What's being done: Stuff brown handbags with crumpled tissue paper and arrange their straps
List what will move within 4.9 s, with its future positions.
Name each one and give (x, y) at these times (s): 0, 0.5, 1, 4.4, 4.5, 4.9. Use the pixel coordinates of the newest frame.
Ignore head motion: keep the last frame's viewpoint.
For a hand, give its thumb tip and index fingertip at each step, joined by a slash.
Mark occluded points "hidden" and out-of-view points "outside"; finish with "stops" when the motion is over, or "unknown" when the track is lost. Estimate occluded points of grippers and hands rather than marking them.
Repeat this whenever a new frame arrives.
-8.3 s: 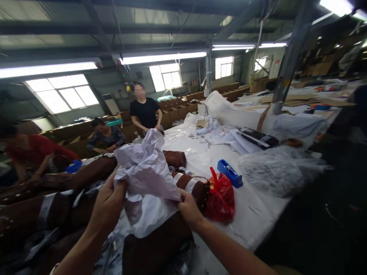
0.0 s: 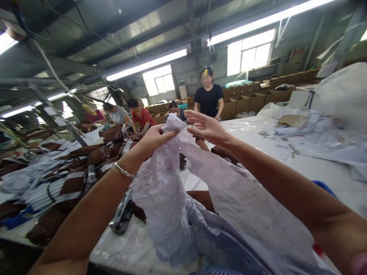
white crumpled tissue paper: (183, 195) (190, 194) (193, 194) (226, 191) (226, 195) (225, 204)
left hand: (180, 131)/(179, 130) (173, 148)/(172, 149) (171, 161)/(166, 163) unknown
right hand: (188, 134)/(184, 119) (204, 167)/(195, 169) (199, 196)/(192, 192) (259, 185)/(259, 182) unknown

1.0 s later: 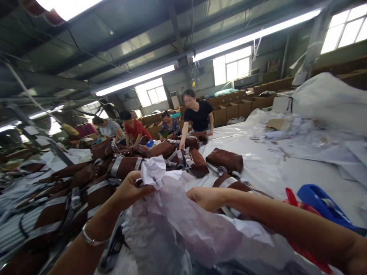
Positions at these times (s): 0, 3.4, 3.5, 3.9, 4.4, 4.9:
white crumpled tissue paper: (183, 222) (223, 206) (223, 210) (224, 221) (225, 235) (253, 266)
right hand: (191, 221)/(183, 217) (255, 197)/(254, 193) unknown

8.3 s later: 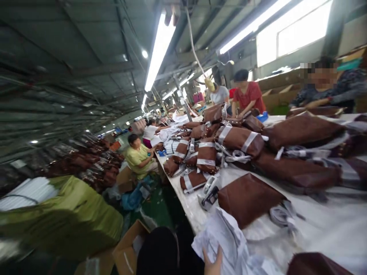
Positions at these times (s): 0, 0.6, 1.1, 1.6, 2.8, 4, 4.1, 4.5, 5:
plain brown handbag with wrapped strap: (318, 266) (318, 266) (318, 266) (318, 266) (318, 266) (318, 266) (318, 266) (318, 266) outside

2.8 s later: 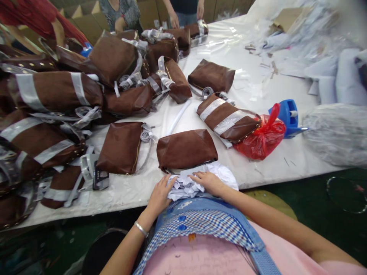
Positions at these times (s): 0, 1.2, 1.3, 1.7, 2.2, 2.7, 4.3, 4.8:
white crumpled tissue paper: (198, 182) (218, 158) (226, 161) (266, 198) (215, 218) (189, 201) hidden hidden
plain brown handbag with wrapped strap: (186, 150) (186, 150) (186, 150) (186, 150) (195, 145) (194, 149) (200, 164) (196, 162)
left hand: (169, 197)/(176, 179) (217, 148)/(215, 138) (216, 147)/(219, 139) (184, 165)/(197, 158) (194, 153)/(198, 150) (198, 150)/(204, 147) (185, 170)/(191, 161) (188, 168)/(194, 158)
right hand: (202, 184)/(189, 176) (209, 160)/(217, 132) (221, 156)/(223, 136) (271, 183)/(268, 185) (215, 207)/(208, 191) (187, 184)/(200, 166) unknown

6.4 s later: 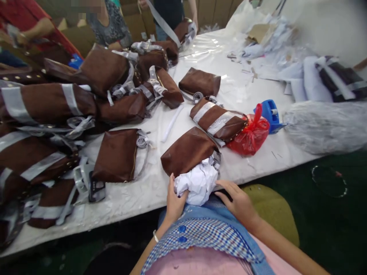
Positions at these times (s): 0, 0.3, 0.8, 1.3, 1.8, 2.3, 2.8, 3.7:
white crumpled tissue paper: (197, 182) (196, 177) (191, 172) (192, 171) (196, 160) (194, 152) (194, 175) (195, 163)
plain brown handbag with wrapped strap: (189, 154) (188, 154) (184, 153) (184, 150) (184, 149) (180, 152) (193, 178) (193, 169)
left hand: (187, 189)/(172, 175) (185, 188)/(172, 179) (188, 178)/(169, 177) (181, 169)/(170, 168) (183, 172)/(181, 169) (180, 175)/(180, 176) (174, 198)/(177, 199) (186, 183)/(188, 185)
right hand: (214, 195)/(209, 185) (197, 196)/(181, 187) (199, 174)/(190, 164) (199, 176)/(184, 178) (190, 168)/(182, 166) (183, 172)/(177, 170) (207, 158)/(201, 144) (197, 144)/(193, 145)

